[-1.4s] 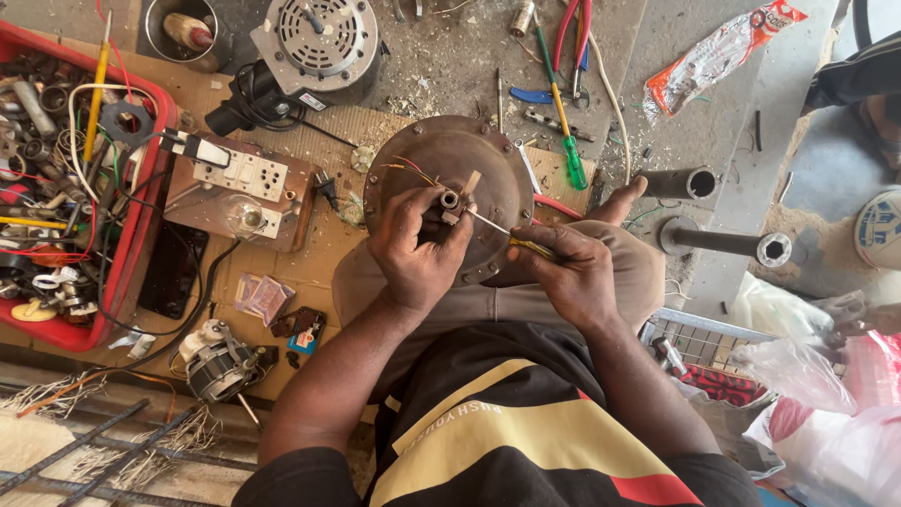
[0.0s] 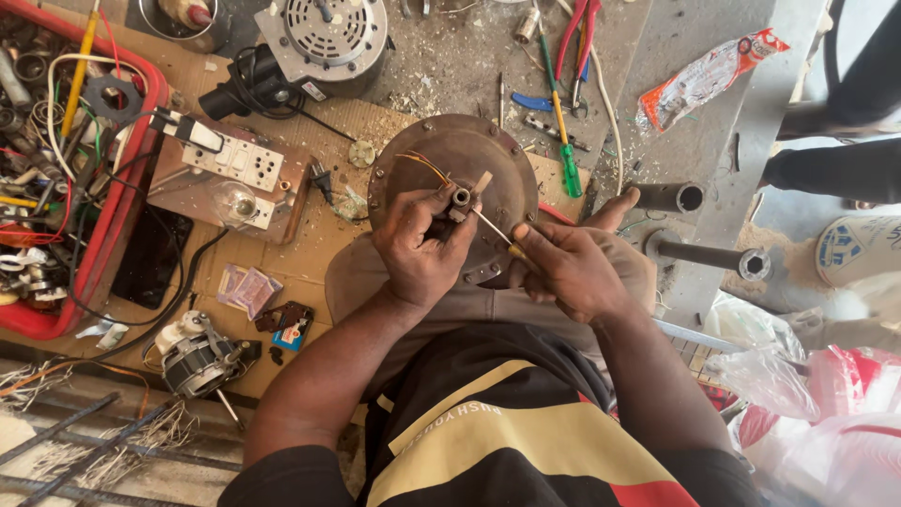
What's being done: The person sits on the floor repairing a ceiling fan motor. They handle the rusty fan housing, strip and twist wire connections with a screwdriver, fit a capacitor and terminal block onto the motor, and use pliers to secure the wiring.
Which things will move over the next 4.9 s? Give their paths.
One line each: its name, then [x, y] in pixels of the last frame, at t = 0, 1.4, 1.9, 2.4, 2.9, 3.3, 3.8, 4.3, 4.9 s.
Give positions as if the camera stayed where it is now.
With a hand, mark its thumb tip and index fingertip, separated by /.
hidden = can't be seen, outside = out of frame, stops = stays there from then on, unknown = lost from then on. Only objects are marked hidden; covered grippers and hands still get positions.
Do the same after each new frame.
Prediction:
yellow-handled screwdriver: [515, 249] [517, 240] [522, 239] [511, 233] [512, 237] [504, 233] [509, 257] [498, 250] [496, 259]
left hand: [473, 209]/[452, 191] [471, 202]/[457, 192] [472, 204]/[453, 194] [471, 199]/[449, 201] [483, 205]/[452, 203] [473, 221]/[443, 206] [469, 221]/[464, 159] [470, 220]/[454, 163] [474, 219]/[451, 172]
right hand: [520, 231]/[513, 251] [518, 245]/[511, 241] [513, 252]/[519, 224] [517, 238]/[519, 235] [516, 249]/[518, 235] [517, 236]/[507, 231] [513, 268]/[510, 249] [506, 257]/[500, 240] [509, 247]/[486, 274]

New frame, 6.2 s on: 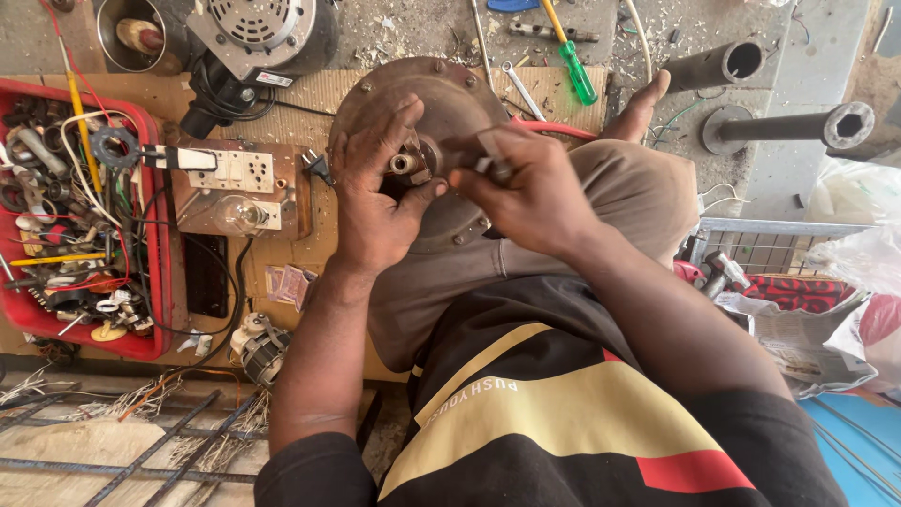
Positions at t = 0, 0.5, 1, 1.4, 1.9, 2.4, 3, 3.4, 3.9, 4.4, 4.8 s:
yellow-handled screwdriver: [490, 166] [470, 181] [484, 154] [626, 71] [527, 170] [489, 200] [477, 198] [413, 184] [418, 184] [438, 186] [456, 187]
round rusty ceiling fan motor: [420, 149] [422, 149] [421, 148] [423, 152] [421, 150] [421, 151] [420, 146] [390, 133] [395, 143] [404, 139] [423, 150]
left hand: [447, 185]/[418, 109] [436, 183]/[419, 110] [439, 185]/[421, 108] [462, 189]/[396, 111] [439, 179]/[418, 137] [444, 160]/[425, 142] [442, 165]/[415, 144] [408, 142]/[385, 141] [412, 146]/[402, 145] [431, 149]/[408, 136] [443, 146]/[424, 135]
right hand: [461, 183]/[461, 166] [442, 185]/[428, 163] [453, 164]/[456, 158] [584, 70]/[593, 70] [540, 188]/[533, 160] [488, 217]/[482, 189] [488, 209]/[476, 191] [428, 217]/[416, 190] [427, 215]/[419, 189] [456, 191]/[449, 188] [465, 205]/[458, 184]

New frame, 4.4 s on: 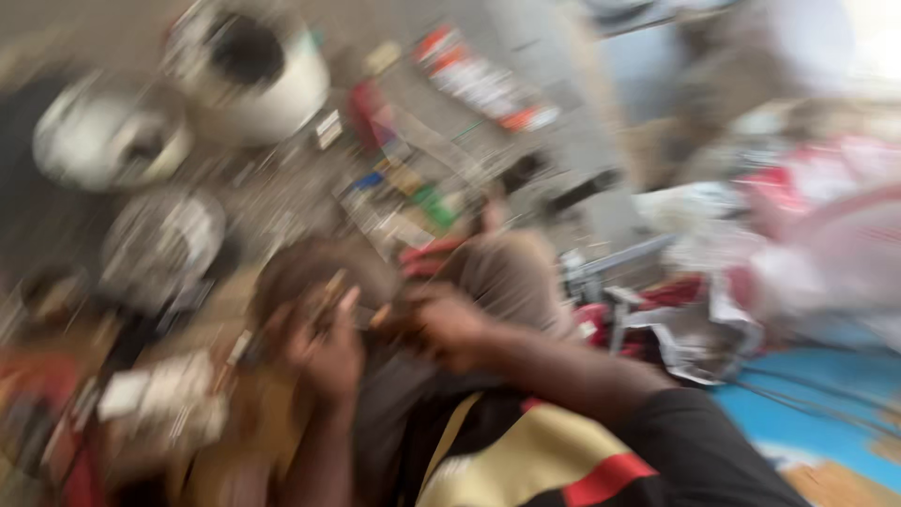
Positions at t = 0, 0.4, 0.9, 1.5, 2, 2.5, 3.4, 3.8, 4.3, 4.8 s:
yellow-handled screwdriver: [364, 320] [378, 315] [390, 320] [367, 171] [353, 119] hidden hidden [382, 273] [393, 258] [392, 258]
white cylindrical capacitor with wires: [328, 130] [328, 130] [328, 130] [328, 130] [321, 135] [356, 359] [216, 406] [264, 306] [325, 298] [326, 285]
round rusty ceiling fan motor: [324, 299] [342, 299] [340, 298] [341, 294] stops
left hand: [348, 296]/[326, 293] [357, 289]/[338, 286] [357, 284]/[336, 278] [370, 294]/[347, 294] [373, 287]/[346, 288] [350, 375]/[333, 323] [192, 420]/[185, 395] [263, 327]/[241, 311] [336, 325]/[310, 309] [334, 309]/[312, 294]
right hand: [382, 321]/[376, 321] [392, 326]/[379, 312] [401, 326]/[396, 331] [355, 185]/[357, 180] [335, 143]/[332, 136] [410, 333]/[408, 325] [410, 273]/[410, 245] [356, 318]/[337, 261] [361, 296]/[346, 270] [362, 293]/[350, 267]

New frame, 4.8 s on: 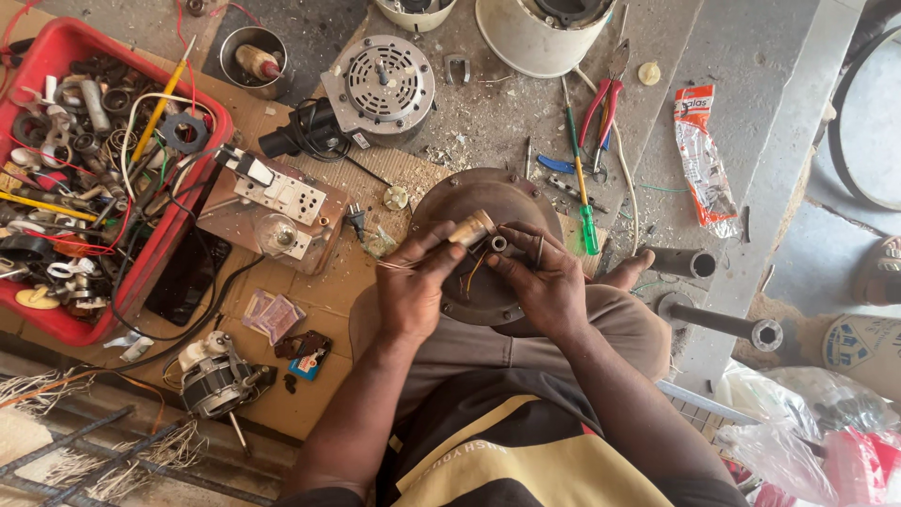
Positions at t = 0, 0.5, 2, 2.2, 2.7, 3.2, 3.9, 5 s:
yellow-handled screwdriver: [539, 253] [532, 257] [534, 324] [544, 352] [562, 363] [591, 351] hidden [585, 332]
white cylindrical capacitor with wires: [472, 230] [472, 232] [473, 245] [474, 257] [474, 266] [471, 266] [466, 257] [463, 256]
left hand: [460, 252]/[453, 226] [444, 270]/[439, 252] [467, 294]/[459, 284] [487, 304]/[471, 297] [494, 311]/[482, 307] [522, 337]/[533, 337] [528, 317]/[529, 307] [527, 311]/[528, 299]
right hand: [492, 260]/[498, 231] [495, 264]/[504, 234] [503, 334]/[495, 327] [505, 347]/[495, 338] [543, 338]/[538, 343] [547, 354]/[551, 345] [569, 301]/[576, 277] [538, 315]/[546, 302]

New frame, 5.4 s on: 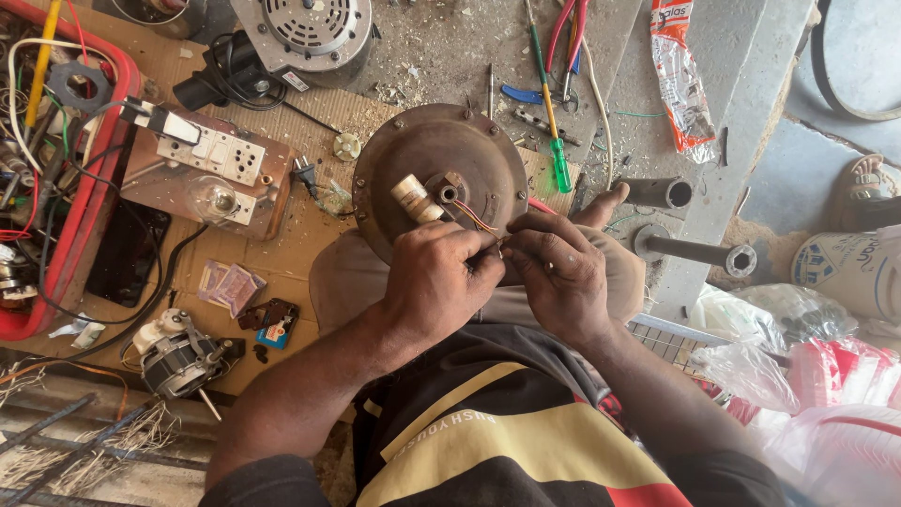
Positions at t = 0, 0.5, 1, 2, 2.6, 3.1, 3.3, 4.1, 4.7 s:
yellow-handled screwdriver: [552, 270] hidden hidden hidden [543, 279] [540, 288] [543, 285] [552, 273] hidden
left hand: [495, 252]/[496, 240] [491, 251]/[487, 241] [486, 243]/[473, 224] [479, 247]/[454, 233] [477, 245]/[450, 242] [483, 242]/[457, 235] [481, 245]/[457, 240] [483, 240]/[471, 232] [462, 255]/[481, 221]
right hand: [507, 253]/[510, 242] [505, 245]/[527, 229] [503, 248]/[529, 233] [497, 260]/[495, 247] [512, 247]/[501, 249] [497, 254]/[503, 240] stops

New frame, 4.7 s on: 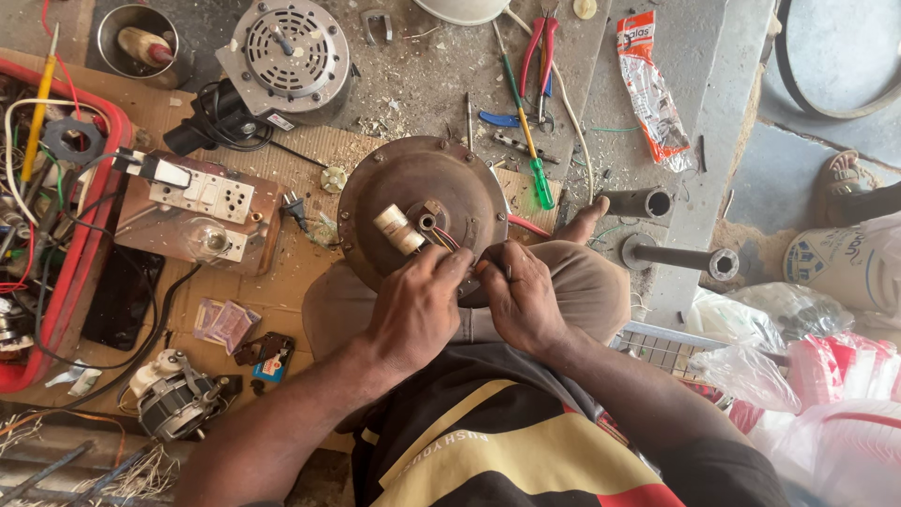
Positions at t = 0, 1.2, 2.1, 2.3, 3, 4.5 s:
white cylindrical capacitor with wires: [400, 230] [393, 264] [397, 251] [402, 247] [400, 243] [388, 230]
blue-handled wire stripper: [514, 121] [514, 121] [543, 112] [554, 108] [615, 57] [557, 297]
left hand: [450, 278]/[466, 244] [452, 300]/[461, 284] [457, 285]/[458, 274] [460, 281]/[459, 270] [458, 282]/[457, 272] [462, 242]/[467, 233]
right hand: [484, 265]/[486, 262] [539, 123]/[551, 109] [559, 97]/[571, 87] [569, 82]/[581, 69] [663, 69]/[664, 49] [530, 313]/[555, 269]

